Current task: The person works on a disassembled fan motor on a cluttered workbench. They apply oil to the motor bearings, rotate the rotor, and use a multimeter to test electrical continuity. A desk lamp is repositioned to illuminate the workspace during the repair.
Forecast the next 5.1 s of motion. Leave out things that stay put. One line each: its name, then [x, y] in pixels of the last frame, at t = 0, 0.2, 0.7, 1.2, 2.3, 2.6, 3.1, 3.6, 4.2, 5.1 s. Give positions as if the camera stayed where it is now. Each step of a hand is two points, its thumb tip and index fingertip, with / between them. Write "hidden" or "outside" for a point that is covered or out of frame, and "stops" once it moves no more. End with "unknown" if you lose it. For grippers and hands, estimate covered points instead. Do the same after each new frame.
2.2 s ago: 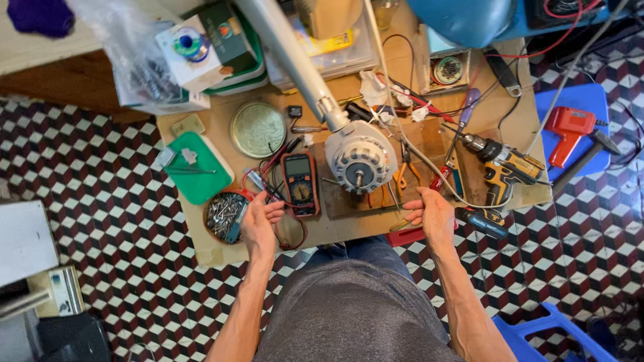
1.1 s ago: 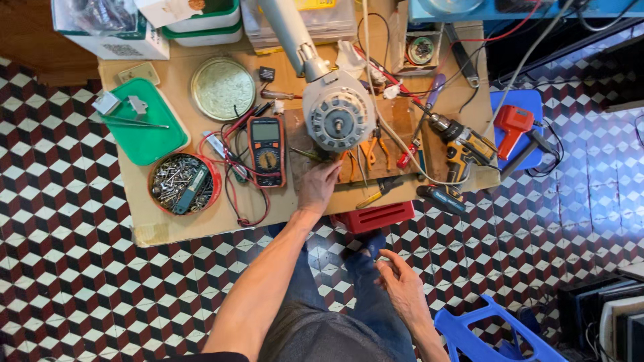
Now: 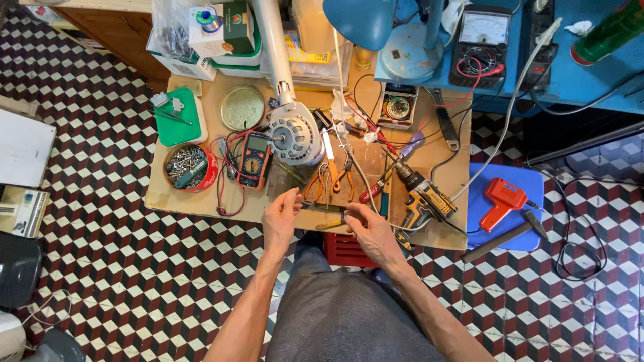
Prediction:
small black capacitor with wires: hidden hidden [323, 202] hidden [304, 199] [300, 201] [306, 238] [318, 254] [320, 248] [312, 260]
left hand: [292, 193]/[298, 190] [304, 184]/[309, 184] [300, 184]/[310, 185] [304, 180]/[307, 179] [295, 171]/[301, 174] [296, 176]/[302, 179] [302, 205]/[311, 206] [294, 202]/[309, 202] [317, 214]/[321, 210] [297, 212]/[313, 214]
right hand: [349, 218]/[347, 208] [340, 203]/[340, 194] [326, 193]/[323, 194] [325, 204]/[320, 207] [301, 187]/[304, 193] [299, 188]/[301, 196] [308, 219]/[306, 225] [319, 236]/[318, 242] [322, 234]/[321, 236] [320, 244]/[317, 250]

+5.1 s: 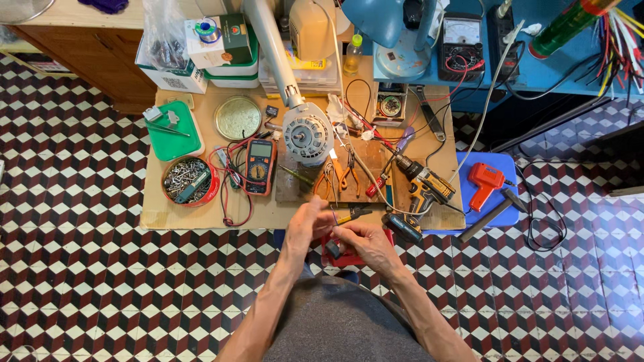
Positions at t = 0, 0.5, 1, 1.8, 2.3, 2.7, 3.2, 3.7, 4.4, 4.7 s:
beige table fan with exposed motor: [285, 80] [285, 80] [285, 80] [288, 77] [287, 75] [287, 75] [288, 74] [285, 61] [282, 47] [284, 55]
small black capacitor with wires: [333, 248] [333, 244] [332, 231] [342, 222] [340, 225] [341, 228] [357, 179] [372, 136] stops
left hand: [313, 202]/[325, 205] [315, 210]/[323, 218] [303, 195]/[316, 198] [299, 142]/[292, 138] [298, 131]/[283, 133] [303, 131]/[286, 140] [281, 99]/[270, 110] [309, 92]/[302, 108] [295, 86]/[293, 97] [296, 93]/[294, 104]
right hand: [339, 231]/[334, 239] [341, 247]/[335, 228] [351, 229]/[341, 223] [363, 201]/[350, 200] [362, 201]/[348, 202] [362, 203]/[348, 204] [374, 166]/[368, 167] [329, 161]/[339, 154] [318, 148]/[326, 134] [316, 150]/[323, 141]

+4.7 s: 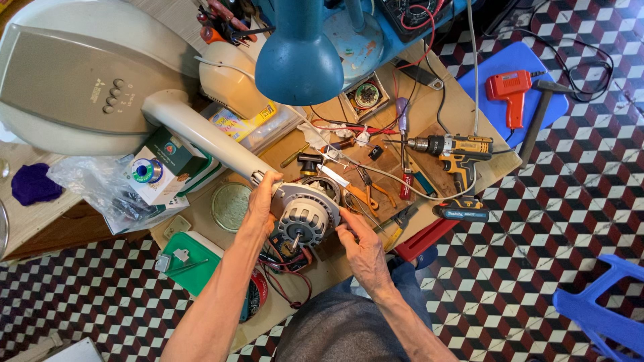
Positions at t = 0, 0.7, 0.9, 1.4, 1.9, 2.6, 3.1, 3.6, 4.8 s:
left hand: [278, 175]/[283, 181] [275, 175]/[290, 178] [274, 176]/[296, 171] [285, 177]/[305, 177] [285, 176]/[304, 178] [279, 173]/[293, 177] [278, 176]/[285, 181] [280, 175]/[287, 179] [284, 203]/[267, 205]
right hand: [341, 229]/[339, 210] [338, 234]/[341, 216] [333, 239]/[338, 216] [337, 244]/[343, 216] [342, 241]/[346, 211] [366, 239]/[369, 217] [362, 238]/[362, 215] [352, 233]/[349, 215] [335, 216]/[333, 218]

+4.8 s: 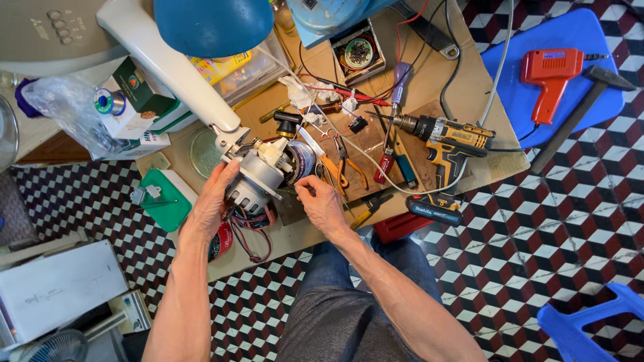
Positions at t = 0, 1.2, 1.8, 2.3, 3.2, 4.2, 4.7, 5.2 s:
beige table fan with exposed motor: [207, 105] [177, 91] [158, 95] [181, 103] [195, 126] [198, 131] stops
left hand: [232, 165]/[231, 161] [175, 88]/[219, 96] [198, 94]/[181, 99] [226, 100]/[206, 111] [230, 166]/[243, 154] [283, 201]/[283, 193] [279, 190]/[282, 177] [273, 192]/[281, 188]
right hand: [299, 186]/[299, 187] [321, 196]/[321, 192] [297, 171]/[289, 184] [309, 168]/[306, 171] [318, 172]/[323, 160] [367, 244]/[371, 227] [363, 248]/[366, 231] [364, 249]/[365, 234]

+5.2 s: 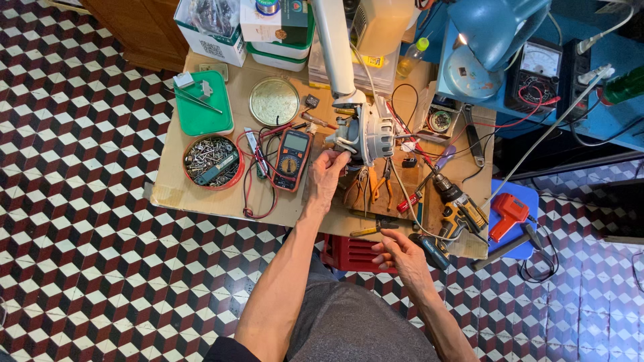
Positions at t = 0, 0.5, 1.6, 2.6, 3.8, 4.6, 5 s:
blue desk lamp: [487, 40] [487, 40] [487, 40] [487, 40] [487, 40] [511, 55] [614, 174]
left hand: [346, 156]/[346, 158] [337, 166]/[330, 169] [329, 176]/[331, 175] [292, 177]/[293, 176] [265, 161]/[272, 160] [357, 101]/[360, 86] [378, 123]/[383, 104]
right hand: [390, 238]/[383, 231] [386, 237]/[379, 230] [364, 205]/[357, 199] [358, 205]/[366, 194] [516, 75]/[494, 86] [538, 23]/[587, 11] [628, 128]/outside

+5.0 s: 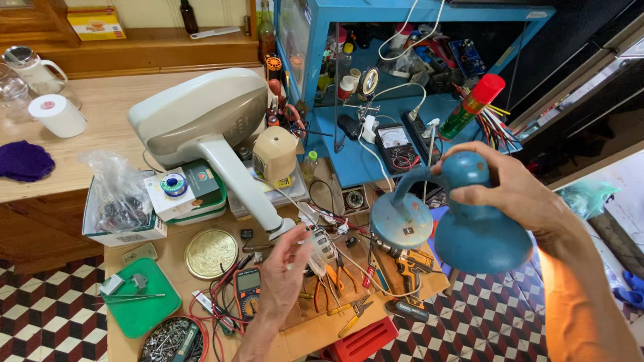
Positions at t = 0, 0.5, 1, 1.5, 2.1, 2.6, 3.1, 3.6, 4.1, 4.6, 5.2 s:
blue desk lamp: [468, 221] [509, 309] [359, 230] [215, 231] [215, 257] [212, 256] [190, 247] [191, 227] [197, 255] [185, 250] [185, 250]
crumpled white tissue: [369, 128] [369, 128] [369, 128] [369, 128] [369, 128] [369, 128] [369, 128] [369, 128] [369, 128] [342, 211] [354, 142]
left hand: [308, 246]/[303, 227] [393, 295]/[396, 238] [310, 279]/[297, 262] [182, 242]/[171, 235] [185, 246]/[188, 227] [178, 243]/[188, 228] [187, 255]/[182, 230] [186, 249]/[179, 230] [185, 246]/[176, 229] [153, 283]/[153, 279] [244, 310]/[240, 302]
right hand: [455, 197]/[446, 160] [492, 317]/[435, 267] [390, 181]/[363, 144] [338, 239]/[332, 226] [349, 261]/[351, 254] [261, 274]/[267, 253] [182, 264]/[179, 212] [177, 246]/[158, 193] [317, 219]/[321, 209] [332, 225]/[334, 219] [361, 158]/[362, 149]

